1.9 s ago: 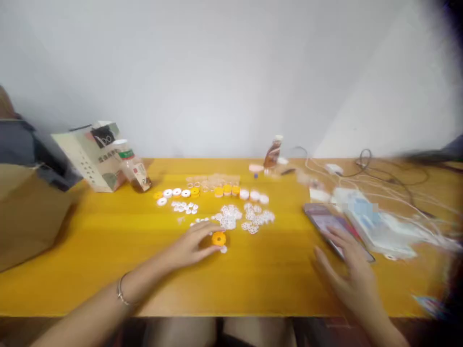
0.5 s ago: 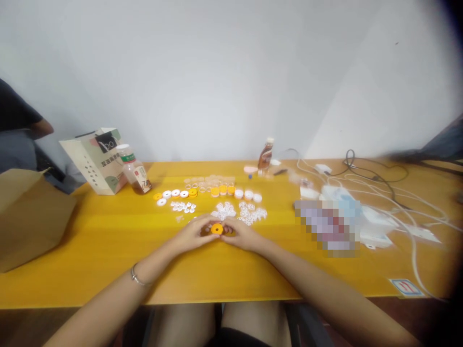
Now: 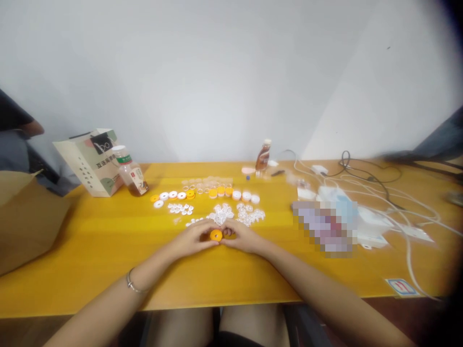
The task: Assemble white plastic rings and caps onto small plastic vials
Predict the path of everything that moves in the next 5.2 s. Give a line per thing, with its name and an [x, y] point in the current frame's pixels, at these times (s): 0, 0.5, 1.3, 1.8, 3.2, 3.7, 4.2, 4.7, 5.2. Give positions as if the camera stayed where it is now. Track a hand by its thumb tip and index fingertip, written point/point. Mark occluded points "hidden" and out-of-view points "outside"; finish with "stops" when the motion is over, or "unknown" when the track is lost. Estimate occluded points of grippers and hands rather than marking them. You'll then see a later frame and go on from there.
left hand: [218, 243]/[224, 232] [218, 247]/[223, 236] [198, 220]/[200, 217] [173, 218]/[175, 218] [211, 233]/[212, 236] [215, 236]/[215, 238] [216, 239]/[216, 240] stops

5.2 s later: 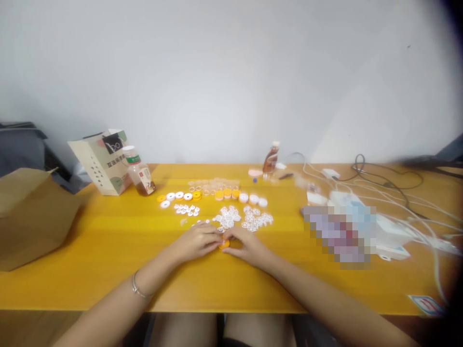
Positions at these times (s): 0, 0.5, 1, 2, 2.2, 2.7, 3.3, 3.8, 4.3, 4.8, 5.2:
orange round plastic base: [225, 243] [224, 242] [223, 242] [223, 244] [223, 244] [223, 243] [217, 219] stops
left hand: [220, 244]/[225, 244] [220, 246]/[225, 246] [218, 249]/[224, 247] [219, 251]/[222, 251] [221, 245]/[222, 244] [221, 240]/[222, 240] [213, 220]/[215, 220] [214, 226]/[216, 224] [211, 233]/[214, 236] [212, 235]/[210, 237] [210, 233]/[209, 235]
right hand: [225, 249]/[224, 243] [225, 250]/[224, 243] [225, 251]/[222, 247] [226, 251]/[223, 251] [225, 250]/[222, 249] [226, 245]/[223, 243] [218, 224]/[219, 216] [223, 222]/[224, 214] stops

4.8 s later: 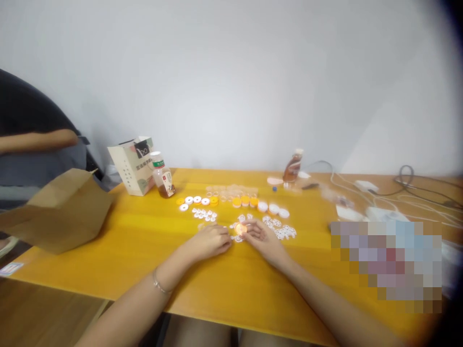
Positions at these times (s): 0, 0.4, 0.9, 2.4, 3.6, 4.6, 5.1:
left hand: [229, 243]/[227, 245] [227, 241]/[226, 243] [233, 239]/[235, 237] [230, 240]/[232, 240] [234, 231]/[235, 233] [233, 233]/[233, 233] [232, 226]/[231, 228]
right hand: [242, 232]/[243, 224] [242, 233]/[242, 224] [240, 237]/[238, 225] [243, 232]/[242, 222] [239, 239]/[238, 229] [238, 241]/[236, 233] [241, 234]/[239, 228]

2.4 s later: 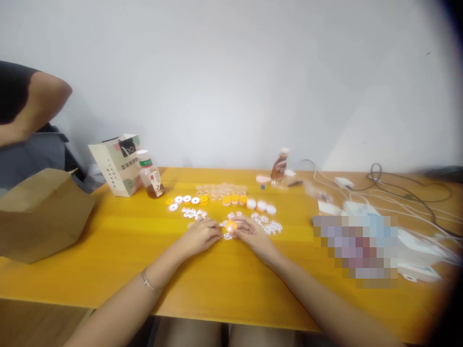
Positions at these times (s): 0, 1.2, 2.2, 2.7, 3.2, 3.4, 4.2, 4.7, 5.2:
white round plastic cap: [251, 203] [251, 203] [251, 203] [251, 203] [251, 203] [251, 203] [218, 211] [221, 220] [226, 226]
left hand: [221, 238]/[222, 238] [224, 229]/[225, 231] [224, 231]/[223, 231] [222, 224]/[222, 226] [230, 207]/[232, 206] [245, 203]/[247, 205] [216, 214]/[215, 213] [220, 224]/[224, 214] [226, 232]/[230, 221]
right hand: [233, 229]/[232, 220] [229, 236]/[228, 227] [228, 239]/[226, 230] [231, 232]/[229, 225] [235, 232]/[233, 225] [234, 235]/[232, 228] [234, 231]/[231, 224] stops

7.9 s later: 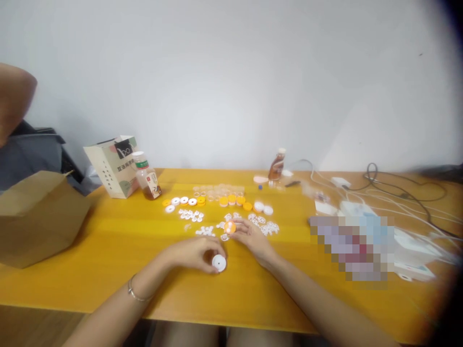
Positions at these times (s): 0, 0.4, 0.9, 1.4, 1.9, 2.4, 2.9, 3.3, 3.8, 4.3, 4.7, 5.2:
white round plastic cap: [219, 262] [220, 262] [220, 262] [220, 262] [220, 262] [219, 264] [219, 227] [221, 227] [222, 233] [223, 234] [222, 232] [217, 235]
left hand: [216, 274]/[227, 262] [224, 235]/[226, 231] [226, 233]/[227, 232] [225, 233]/[224, 232] [224, 232]/[225, 236] [226, 260]/[228, 244] [216, 232]/[221, 222] [220, 231]/[222, 222] [220, 236]/[231, 226] [219, 236]/[230, 227] [220, 235]/[229, 225] [218, 242]/[223, 232]
right hand: [231, 234]/[231, 221] [228, 235]/[230, 224] [230, 227]/[234, 228] [228, 228]/[233, 228] [228, 229]/[234, 229] [235, 224]/[237, 221] [233, 226]/[235, 220] [229, 230]/[232, 223] [229, 233]/[227, 225] stops

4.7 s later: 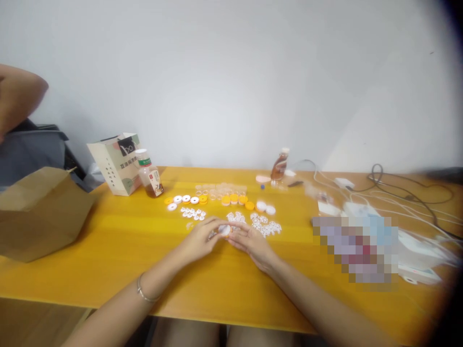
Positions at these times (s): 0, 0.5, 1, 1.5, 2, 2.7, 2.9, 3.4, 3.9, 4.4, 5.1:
white round plastic cap: [224, 230] [220, 233] [218, 256] [218, 256] [218, 256] [218, 256] [218, 256] [219, 227] [224, 230] [225, 231] [227, 233]
left hand: [222, 234]/[231, 224] [221, 241]/[225, 231] [224, 240]/[226, 234] [224, 240]/[226, 241] [221, 243]/[222, 240] [219, 238]/[227, 235] [219, 241]/[224, 234] [218, 233]/[222, 222] [225, 236]/[224, 226] [228, 238]/[227, 227] [228, 240]/[228, 232]
right hand: [231, 234]/[229, 224] [232, 235]/[230, 226] [232, 234]/[229, 227] [225, 244]/[227, 234] [226, 245]/[228, 238] [229, 239]/[229, 233] [233, 234]/[233, 226] [234, 232]/[234, 223] [230, 238]/[231, 226] [229, 238]/[229, 228] [229, 239]/[229, 232]

